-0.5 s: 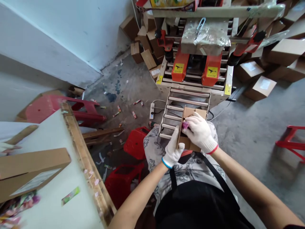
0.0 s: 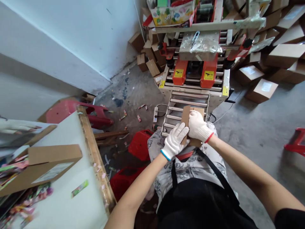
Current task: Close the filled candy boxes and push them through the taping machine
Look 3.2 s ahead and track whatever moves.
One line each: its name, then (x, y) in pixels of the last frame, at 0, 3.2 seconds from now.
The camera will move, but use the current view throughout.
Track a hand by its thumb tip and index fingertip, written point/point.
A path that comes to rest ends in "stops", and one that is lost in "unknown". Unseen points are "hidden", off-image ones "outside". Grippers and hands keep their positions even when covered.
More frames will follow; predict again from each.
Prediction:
cardboard candy box: (38, 167) (190, 122)
left hand: (187, 140)/(188, 128) (185, 146)/(177, 141)
right hand: (184, 125)/(183, 122) (203, 114)/(204, 107)

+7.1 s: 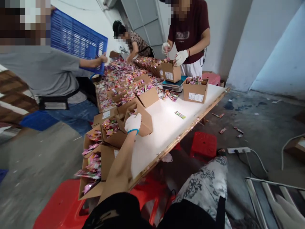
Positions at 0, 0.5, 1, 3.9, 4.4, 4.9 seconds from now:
cardboard candy box: hidden (264, 160) outside hidden hidden hidden
cardboard candy box: hidden hidden hidden (160, 119) (286, 180) outside

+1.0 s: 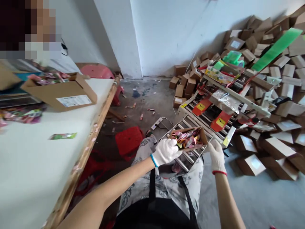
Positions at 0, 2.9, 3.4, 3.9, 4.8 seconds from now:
cardboard candy box: hidden outside (165, 134) (187, 134) (188, 140)
left hand: (181, 152)/(176, 150) outside (154, 151)/(149, 149) (184, 148)/(183, 146) (184, 143)/(185, 134)
right hand: (208, 143)/(207, 140) (133, 159)/(132, 160) (176, 141)/(163, 139) (200, 137)/(199, 132) (199, 133)/(200, 129)

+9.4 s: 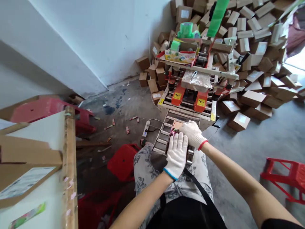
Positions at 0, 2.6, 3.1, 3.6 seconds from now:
cardboard candy box: (26, 173) outside (130, 152) (190, 141)
left hand: (178, 149)/(184, 135) outside (119, 195)/(115, 200) (185, 166)/(182, 164)
right hand: (181, 134)/(183, 135) (154, 152)/(154, 143) (139, 155)/(129, 167) unknown

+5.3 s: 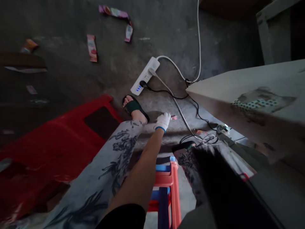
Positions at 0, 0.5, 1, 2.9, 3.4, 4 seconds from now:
pink candy packet: (174, 118) (161, 143) hidden hidden hidden hidden
pink candy packet: (200, 132) (200, 132) hidden (244, 186) hidden hidden
left hand: (177, 118)/(173, 115) (192, 149)/(182, 134) unknown

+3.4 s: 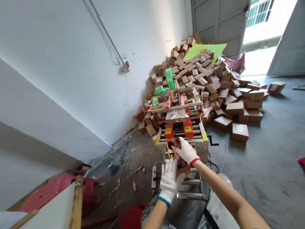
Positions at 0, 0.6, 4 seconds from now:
left hand: (180, 174)/(175, 160) (179, 167)/(167, 159) unknown
right hand: (176, 148)/(178, 142) (171, 160)/(173, 159) unknown

